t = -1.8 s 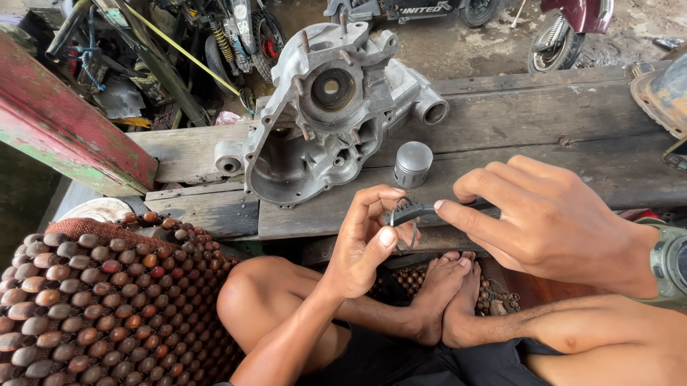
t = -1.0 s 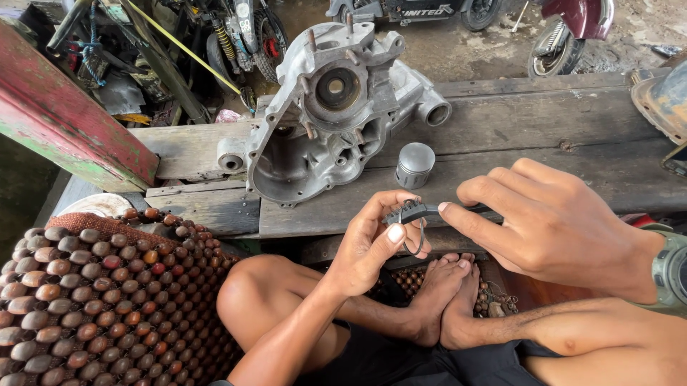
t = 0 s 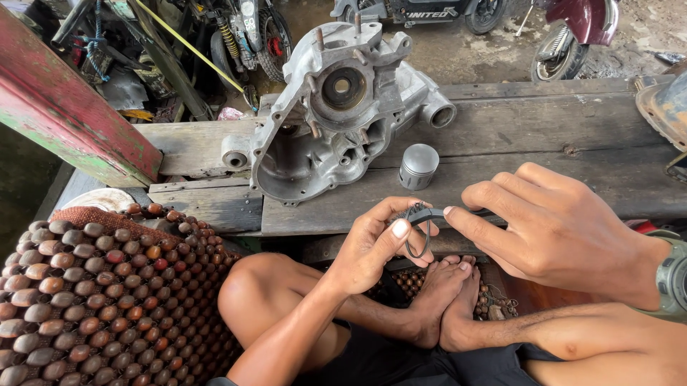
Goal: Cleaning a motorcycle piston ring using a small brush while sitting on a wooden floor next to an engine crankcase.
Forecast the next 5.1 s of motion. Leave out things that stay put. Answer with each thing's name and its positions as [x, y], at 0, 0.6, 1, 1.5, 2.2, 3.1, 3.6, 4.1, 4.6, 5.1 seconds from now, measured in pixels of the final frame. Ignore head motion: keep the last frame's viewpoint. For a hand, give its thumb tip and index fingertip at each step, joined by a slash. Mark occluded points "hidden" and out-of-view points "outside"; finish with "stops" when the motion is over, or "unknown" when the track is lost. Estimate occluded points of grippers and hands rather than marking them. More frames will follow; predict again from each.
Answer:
thin metal piston ring: [418, 231] [418, 231] [415, 227] [412, 227] [407, 223] stops
left hand: [405, 224]/[425, 208] [405, 224]/[424, 205] [400, 222]/[418, 197] [406, 231]/[417, 199] [398, 224]/[411, 193] [397, 224]/[410, 193] stops
right hand: [482, 221]/[457, 209] [482, 224]/[456, 209] [482, 214]/[458, 200] [480, 225]/[464, 214] [471, 223]/[461, 212] [468, 224]/[458, 211] [469, 219]/[458, 205] [469, 240]/[452, 218] [468, 230]/[456, 213] [472, 215]/[460, 203]

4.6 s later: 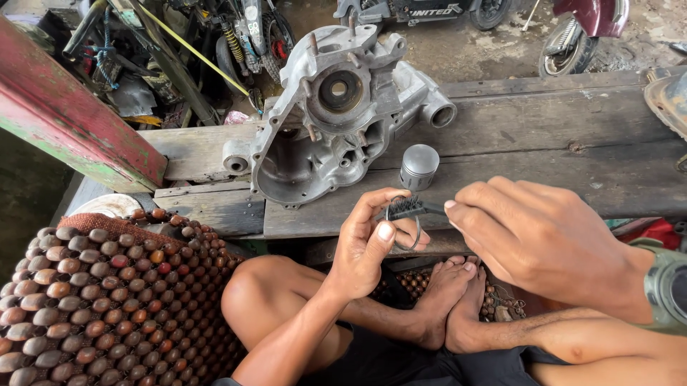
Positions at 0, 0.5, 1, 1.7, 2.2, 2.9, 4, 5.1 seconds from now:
right hand: [469, 230]/[456, 213] [472, 215]/[460, 203] [466, 239]/[451, 218] [466, 230]/[450, 213] [473, 244]/[446, 213] [470, 242]/[446, 216] [473, 230]/[453, 205] [478, 233]/[453, 206]

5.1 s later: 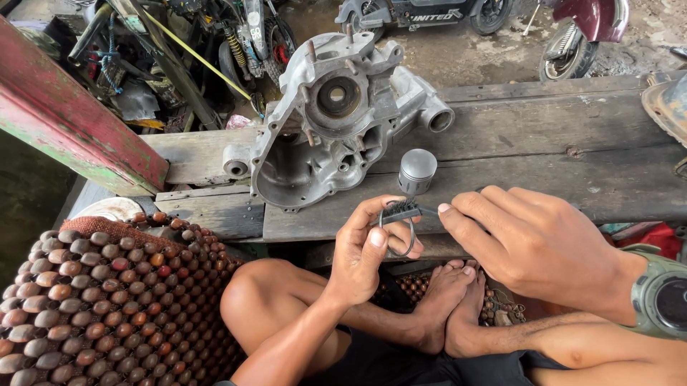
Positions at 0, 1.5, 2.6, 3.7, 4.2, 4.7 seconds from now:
right hand: [474, 237]/[448, 211] [464, 230]/[446, 210] [468, 230]/[447, 211] [464, 229]/[446, 209] [464, 221]/[447, 202] [464, 239]/[441, 216]

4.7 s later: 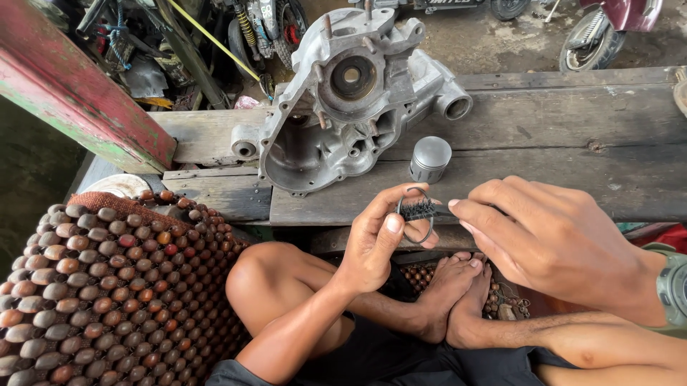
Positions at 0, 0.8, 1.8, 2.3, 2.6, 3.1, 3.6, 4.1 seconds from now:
thin metal piston ring: [415, 216] [422, 216] [383, 210] [351, 191] [350, 192] [352, 202] [371, 217] [379, 229]
small black brush: [448, 214] [453, 202] [424, 184] [388, 168] [386, 164] [380, 169] [403, 212] [403, 214]
left hand: [399, 217]/[420, 187] [401, 215]/[425, 189] [369, 212]/[383, 189] [343, 197]/[342, 174] [342, 196]/[345, 175] [342, 202]/[348, 187] [363, 220]/[371, 201] [374, 232]/[380, 213]
right hand: [482, 231]/[459, 206] [488, 219]/[464, 195] [454, 191]/[432, 176] [392, 168]/[369, 115] [384, 136]/[373, 117] [383, 140]/[373, 126] [403, 206]/[387, 175] [414, 223]/[405, 206]

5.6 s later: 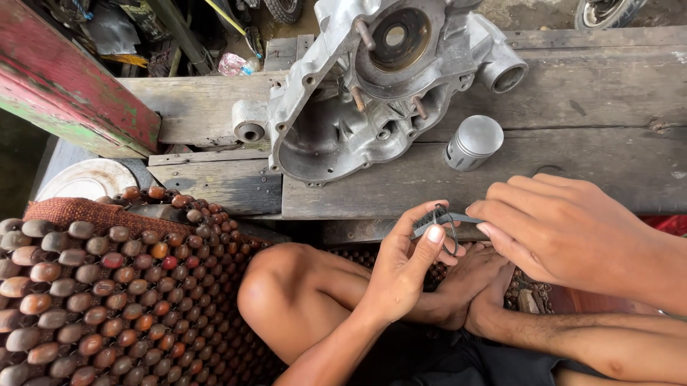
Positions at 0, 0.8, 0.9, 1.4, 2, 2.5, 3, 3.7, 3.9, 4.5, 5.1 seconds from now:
thin metal piston ring: [445, 231] [481, 210] [478, 213] [488, 208] [481, 214] [483, 214] [482, 215] [486, 220] stops
small black brush: [472, 220] [521, 200] [530, 200] [537, 194] [534, 196] [533, 198] [523, 201] [525, 205] [525, 204] [521, 207] [519, 209]
left hand: [439, 234]/[446, 205] [477, 214]/[481, 179] [475, 219]/[479, 182] [485, 213]/[485, 177] [478, 219]/[478, 180] [482, 221]/[478, 173] [479, 219]/[480, 177] [481, 224]/[483, 181] [479, 220]/[481, 179] [479, 223]/[482, 179] [482, 229]/[485, 180]
right hand: [491, 231]/[479, 213] [546, 214]/[536, 193] [557, 215]/[547, 190] [566, 210]/[554, 186] [565, 215]/[555, 190] [565, 218]/[554, 192] [560, 222]/[544, 198] [563, 227]/[546, 202] [564, 225]/[545, 200] [565, 227]/[542, 201] [565, 229]/[538, 202]

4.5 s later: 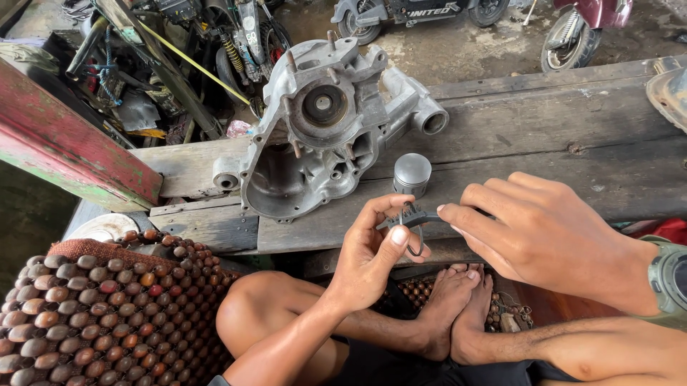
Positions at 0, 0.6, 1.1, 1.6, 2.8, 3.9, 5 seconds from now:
left hand: [404, 232]/[409, 198] [407, 236]/[409, 199] [409, 240]/[407, 196] [417, 248]/[415, 199] [415, 249]/[408, 202] [420, 259]/[409, 203] [415, 254]/[404, 200]

